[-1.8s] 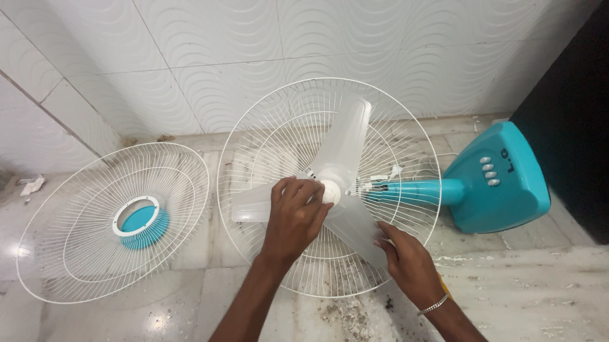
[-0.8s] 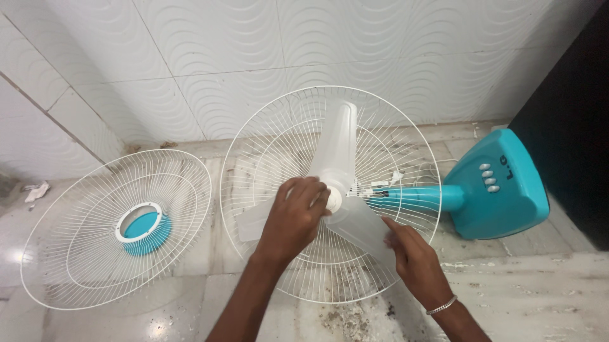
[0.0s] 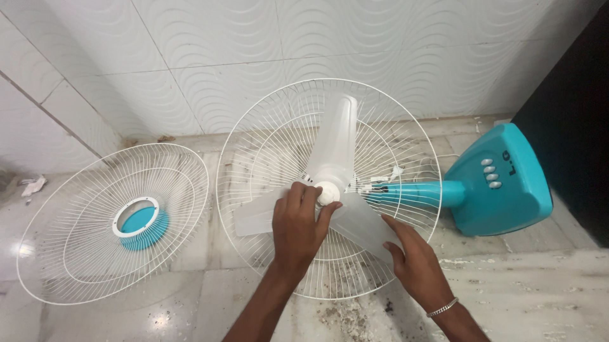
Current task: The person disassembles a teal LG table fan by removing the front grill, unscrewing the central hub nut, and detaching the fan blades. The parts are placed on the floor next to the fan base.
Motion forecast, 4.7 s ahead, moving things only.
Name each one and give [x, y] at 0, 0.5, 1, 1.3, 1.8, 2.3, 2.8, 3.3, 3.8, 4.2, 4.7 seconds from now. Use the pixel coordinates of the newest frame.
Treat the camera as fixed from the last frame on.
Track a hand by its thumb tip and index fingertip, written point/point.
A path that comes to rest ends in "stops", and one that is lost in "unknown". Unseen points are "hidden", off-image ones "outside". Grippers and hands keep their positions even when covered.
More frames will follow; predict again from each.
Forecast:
left hand: [338, 205]/[321, 194] [319, 210]/[334, 194] [320, 222]/[312, 190] [313, 222]/[302, 203] [333, 205]/[327, 189] [327, 202]/[320, 173] [339, 207]/[318, 193] [329, 207]/[329, 191] [321, 195]/[312, 186] [336, 201]/[322, 192] [323, 205]/[337, 195]
right hand: [385, 246]/[385, 217] [397, 235]/[398, 216] [395, 235]/[400, 214] [378, 243]/[389, 203] [386, 247]/[378, 208] [381, 251]/[389, 204] [384, 245]/[394, 203] [382, 245]/[390, 207] stops

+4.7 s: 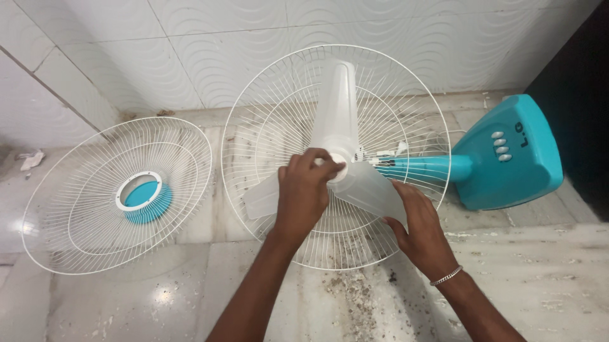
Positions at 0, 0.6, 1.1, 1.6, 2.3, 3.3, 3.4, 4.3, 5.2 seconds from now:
left hand: [326, 177]/[341, 167] [331, 166]/[321, 160] [339, 168]/[327, 169] [333, 170]/[337, 161] [341, 170]/[328, 161] [341, 171]/[322, 156] [342, 172]/[329, 160] [342, 171]/[329, 162] [332, 171]/[333, 150]

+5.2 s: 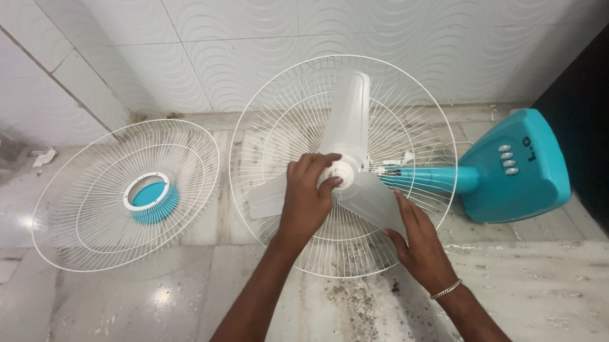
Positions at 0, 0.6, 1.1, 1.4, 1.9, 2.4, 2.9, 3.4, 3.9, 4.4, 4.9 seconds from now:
left hand: [338, 179]/[339, 159] [344, 185]/[347, 171] [346, 176]/[331, 163] [347, 183]/[339, 168] [345, 190]/[338, 162] [337, 188]/[345, 170] [338, 176]/[330, 164] [324, 170]/[334, 155] [343, 160]/[346, 157] [449, 229]/[440, 222] [469, 265]/[450, 252]

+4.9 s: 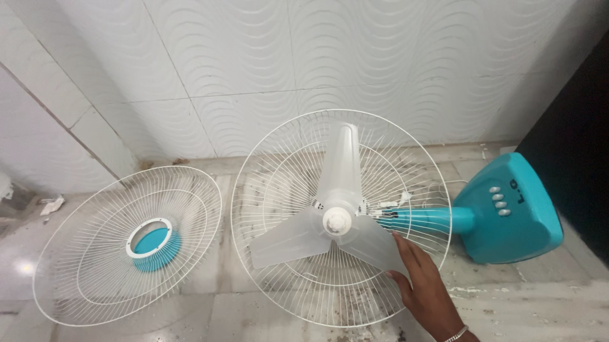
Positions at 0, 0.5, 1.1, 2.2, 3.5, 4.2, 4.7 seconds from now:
left hand: [449, 314]/[432, 302] [395, 272]/[376, 263] [347, 230]/[333, 214] [338, 236]/[340, 214] [334, 232]/[343, 217] [346, 228]/[327, 215] [334, 233]/[345, 205]
right hand: [387, 272]/[394, 230] [393, 274]/[394, 230] [392, 268]/[398, 227] [397, 262]/[403, 224] [397, 263]/[402, 226] unknown

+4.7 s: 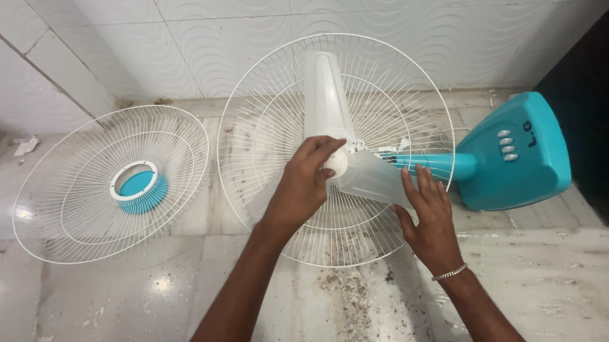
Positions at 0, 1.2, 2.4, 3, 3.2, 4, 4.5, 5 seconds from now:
left hand: [331, 173]/[344, 143] [341, 167]/[329, 155] [340, 172]/[336, 153] [345, 175]/[328, 153] [344, 174]/[328, 156] [331, 179]/[345, 155] [338, 174]/[334, 158] [344, 168]/[324, 154]
right hand: [392, 207]/[403, 169] [391, 207]/[402, 169] [396, 206]/[406, 168] [395, 208]/[406, 170] [393, 207]/[405, 169] [394, 207]/[404, 171] [400, 203]/[407, 171] [402, 201]/[417, 167]

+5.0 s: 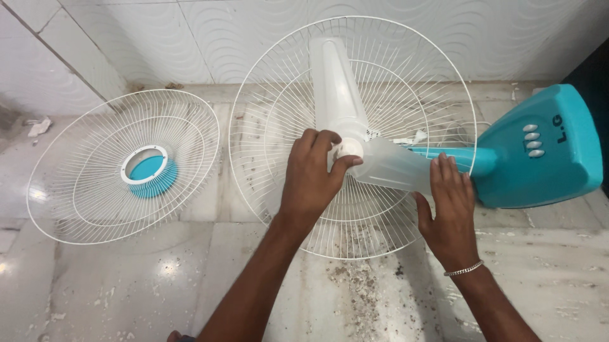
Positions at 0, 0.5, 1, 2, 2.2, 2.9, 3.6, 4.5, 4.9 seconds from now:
white round hub nut: [349, 151] [352, 157] [351, 155] [351, 157] [349, 152] [353, 142] [324, 158] [327, 169] [345, 177]
left hand: [359, 158]/[339, 143] [347, 170]/[365, 142] [348, 167]/[355, 150] [356, 173]/[361, 144] [369, 169]/[347, 134] [356, 157]/[349, 134] [320, 176]/[315, 132] [323, 185]/[314, 151] [323, 180]/[330, 172]
right hand: [416, 195]/[435, 160] [413, 195]/[431, 162] [414, 196]/[431, 162] [415, 197]/[432, 163] [414, 197]/[431, 163] [415, 199]/[431, 164] [416, 207]/[432, 172] [343, 202]/[343, 174] [366, 180]/[362, 170]

